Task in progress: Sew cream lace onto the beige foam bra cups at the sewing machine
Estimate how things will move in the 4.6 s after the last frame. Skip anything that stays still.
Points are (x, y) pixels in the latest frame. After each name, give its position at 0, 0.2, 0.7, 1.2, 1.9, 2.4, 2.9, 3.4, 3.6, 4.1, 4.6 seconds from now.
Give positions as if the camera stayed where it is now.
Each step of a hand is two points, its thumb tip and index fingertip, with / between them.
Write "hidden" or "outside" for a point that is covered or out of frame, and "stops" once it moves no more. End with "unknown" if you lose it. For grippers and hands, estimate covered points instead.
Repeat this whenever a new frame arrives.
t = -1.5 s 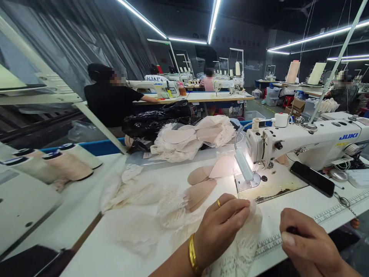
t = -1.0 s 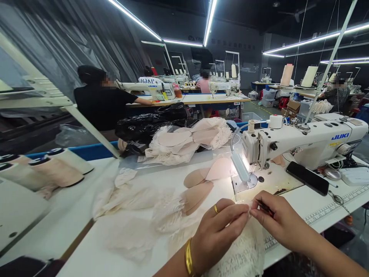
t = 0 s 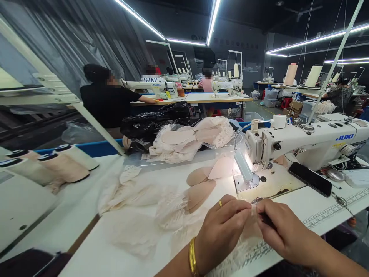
beige foam bra cup with cream lace: (246, 239) (247, 238) (249, 239) (247, 244) (248, 240) (250, 241) (249, 242) (249, 241) (244, 233) (245, 227) (246, 216)
orange thread snips with black blades: (266, 219) (277, 212) (266, 214) (288, 260) (264, 202) (267, 211) (267, 214) (266, 209) (264, 196) (263, 196) (261, 191)
left hand: (243, 210)/(252, 215) (241, 208)/(251, 213) (244, 209)/(253, 214) (250, 215)/(258, 220) (245, 211)/(253, 218) (246, 212)/(254, 220) (246, 213)/(254, 220) (247, 209)/(252, 212) (251, 201)/(245, 203) (251, 196)/(249, 201) (249, 188)/(247, 195)
right hand: (262, 224)/(260, 227) (265, 217)/(265, 222) (265, 214)/(253, 212) (280, 259)/(279, 269) (262, 207)/(262, 207) (259, 216)/(263, 214) (260, 219)/(265, 219) (253, 213)/(256, 212) (253, 197)/(261, 208) (249, 200)/(258, 207) (257, 193)/(264, 197)

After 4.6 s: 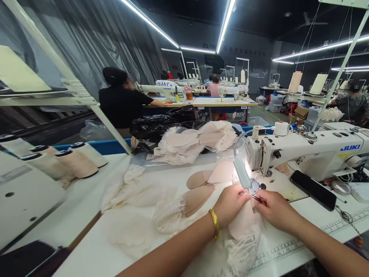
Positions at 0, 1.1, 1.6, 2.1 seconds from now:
beige foam bra cup with cream lace: (243, 226) (251, 217) stops
left hand: (248, 196)/(245, 203) (245, 196)/(252, 203) (249, 190)/(253, 198) (251, 191)/(252, 202)
right hand: (256, 202)/(263, 207) (263, 198)/(256, 204) (264, 195)/(253, 195) (264, 194)/(254, 194)

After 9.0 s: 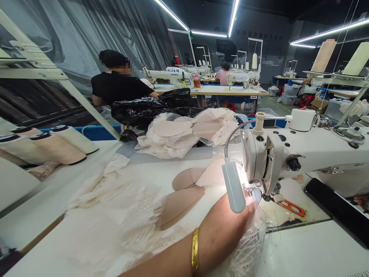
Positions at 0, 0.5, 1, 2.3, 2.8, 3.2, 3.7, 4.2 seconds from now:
beige foam bra cup with cream lace: (252, 233) (252, 233) (251, 243) (253, 238) stops
left hand: (254, 199)/(249, 211) (254, 199)/(246, 216) (250, 216)/(246, 231) (248, 215)/(244, 231) (249, 216)/(244, 232) (250, 214)/(251, 225) (253, 215)/(252, 227) (252, 217)/(250, 227)

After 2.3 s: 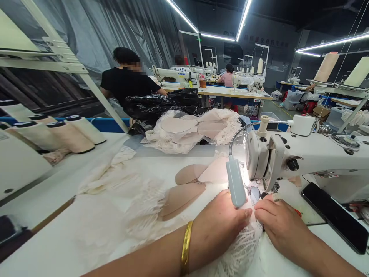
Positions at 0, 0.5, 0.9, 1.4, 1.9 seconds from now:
left hand: (247, 212)/(241, 226) (247, 213)/(241, 227) (249, 211)/(249, 222) stops

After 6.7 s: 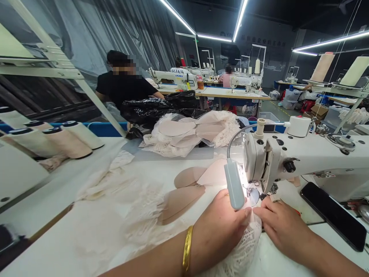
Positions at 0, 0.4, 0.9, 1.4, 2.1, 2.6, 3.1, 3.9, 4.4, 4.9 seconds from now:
beige foam bra cup with cream lace: (250, 235) (249, 235) (249, 234) (248, 233) (247, 232) (246, 229) (244, 229) (229, 243) (227, 256) (226, 254)
orange thread snips with black blades: (299, 213) (299, 213) hidden hidden hidden hidden hidden (259, 216) (257, 221) (257, 222)
left hand: (242, 216)/(247, 224) (241, 216)/(238, 225) (239, 217)/(239, 224) (240, 214)/(245, 220) (241, 210)/(244, 217) (238, 212)/(239, 217) (237, 214)/(241, 216) (237, 213)/(226, 213) (241, 219)/(232, 225) unknown
right hand: (269, 218)/(257, 222) (267, 216)/(261, 224) (265, 215)/(256, 220) (266, 213)/(256, 218) (266, 213)/(259, 220) (266, 212)/(259, 220) (266, 212)/(258, 218) (260, 219)/(260, 224) (245, 216)/(251, 228) (246, 216)/(249, 214)

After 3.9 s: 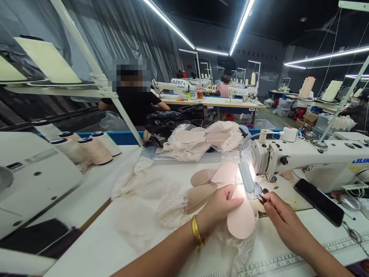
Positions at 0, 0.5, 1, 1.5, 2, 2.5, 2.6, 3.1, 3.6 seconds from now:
beige foam bra cup with cream lace: (241, 222) (240, 230) (240, 228) (239, 226) (243, 234) (242, 228) stops
orange thread snips with black blades: (262, 200) (261, 203) (262, 204) (251, 210) (256, 212) (257, 211) (258, 210) (258, 211) (261, 213)
left hand: (245, 200)/(237, 201) (250, 201)/(243, 208) unknown
right hand: (263, 204)/(263, 209) (251, 203)/(256, 213) (252, 202)/(254, 203) (248, 216)/(243, 204) (249, 216)/(253, 221) (253, 215)/(252, 213) (255, 211)/(254, 205) (256, 215)/(254, 200) (258, 217)/(257, 203)

